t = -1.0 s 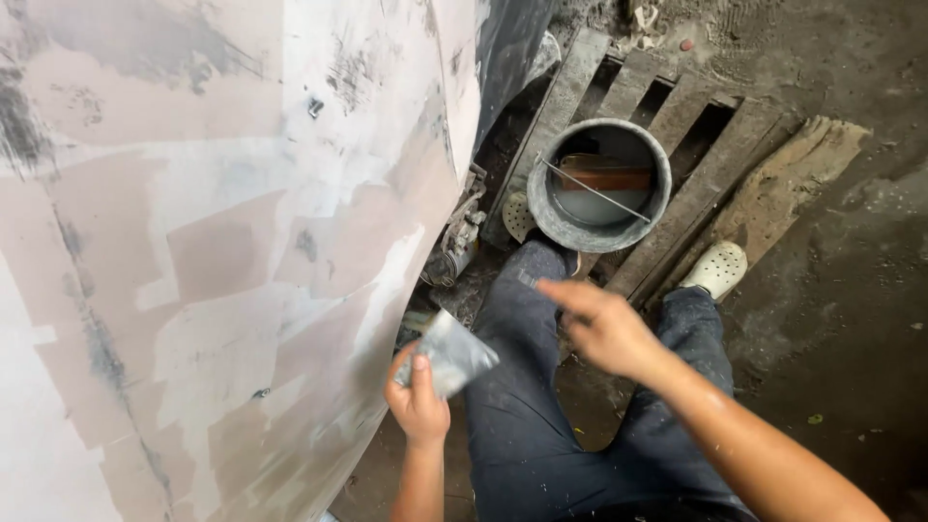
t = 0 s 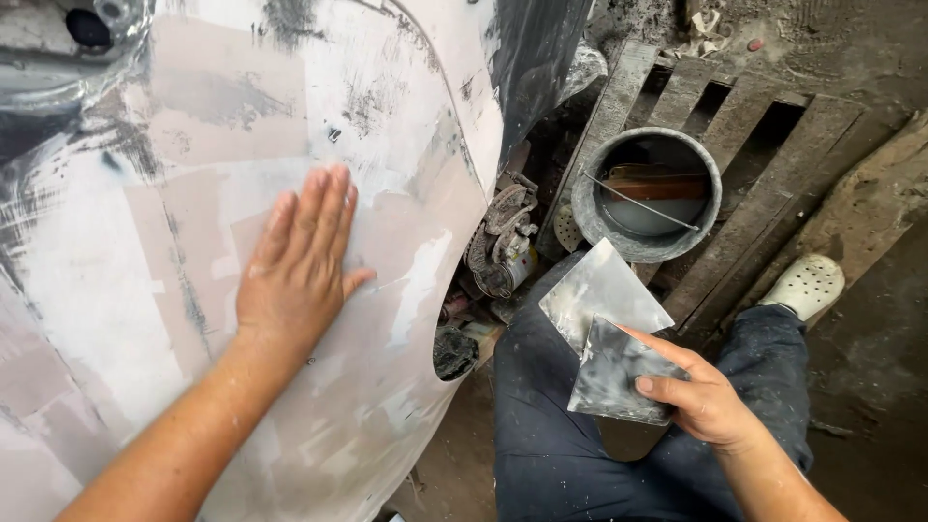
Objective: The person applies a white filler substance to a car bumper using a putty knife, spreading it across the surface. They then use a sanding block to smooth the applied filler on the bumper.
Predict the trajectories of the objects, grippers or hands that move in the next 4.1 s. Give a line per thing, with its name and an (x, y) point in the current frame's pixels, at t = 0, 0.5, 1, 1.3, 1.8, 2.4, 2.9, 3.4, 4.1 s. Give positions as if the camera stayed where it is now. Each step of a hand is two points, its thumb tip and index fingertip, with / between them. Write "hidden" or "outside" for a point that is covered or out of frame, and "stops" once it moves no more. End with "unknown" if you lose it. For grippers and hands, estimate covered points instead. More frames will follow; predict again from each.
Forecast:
light metal putty spreader: (602, 294) (609, 297) (613, 299) (616, 295) (636, 297) (447, 369) (398, 466) (371, 490) (437, 420)
dark metal putty spreader: (625, 374) (630, 370) (632, 369) (635, 367) (653, 373) (560, 401) (284, 54) (270, 29) (409, 348)
left hand: (372, 273)/(348, 182) (395, 256)/(340, 147) (416, 155)/(383, 35) (376, 268)/(343, 176) (352, 187)/(224, 74) (430, 415)/(451, 408) (367, 501)/(375, 436) (331, 516)/(350, 448) (405, 435)/(423, 408)
right hand: (644, 386)/(618, 337) (646, 383)/(625, 339) (647, 383)/(627, 340) (649, 383)/(628, 340) (669, 387)/(648, 343) (580, 411)/(544, 359) (308, 100)/(263, 5) (324, 95)/(248, 11) (435, 367)/(385, 327)

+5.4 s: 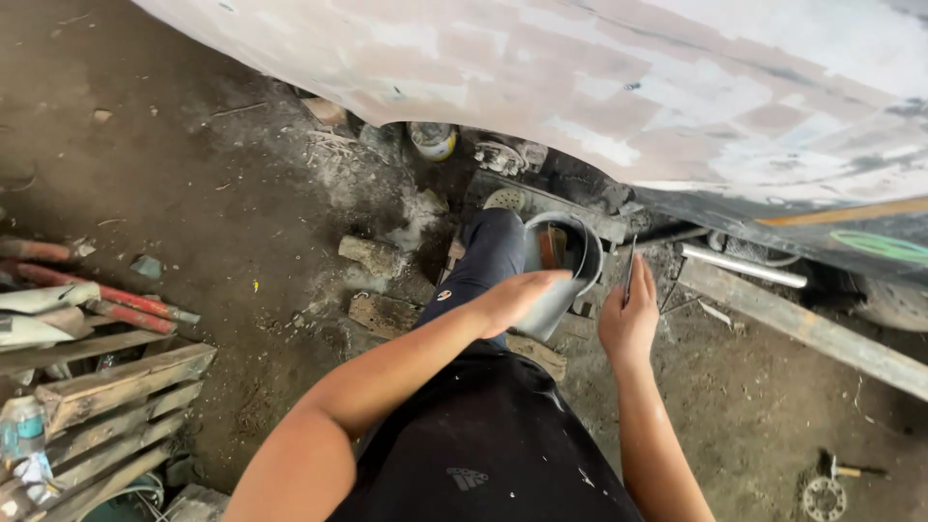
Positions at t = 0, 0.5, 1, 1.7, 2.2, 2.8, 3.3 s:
light metal putty spreader: (548, 307) (579, 289) (613, 269) (570, 283) (673, 251) (610, 301) (670, 259)
dark metal putty spreader: (629, 273) (586, 286) (571, 256) (550, 217) (536, 292) (544, 265) (592, 296)
left hand: (554, 274)/(572, 280) (599, 247)/(593, 263) (581, 280)/(582, 286) (546, 207)/(561, 228) (539, 274)/(565, 292) (562, 243)/(573, 258) (577, 279)/(583, 270)
right hand: (617, 282)/(626, 252) (578, 286)/(579, 261) (617, 275)/(614, 257) (568, 319)/(575, 287) (688, 250)/(724, 234) (632, 296)/(665, 267) (693, 287)/(689, 255)

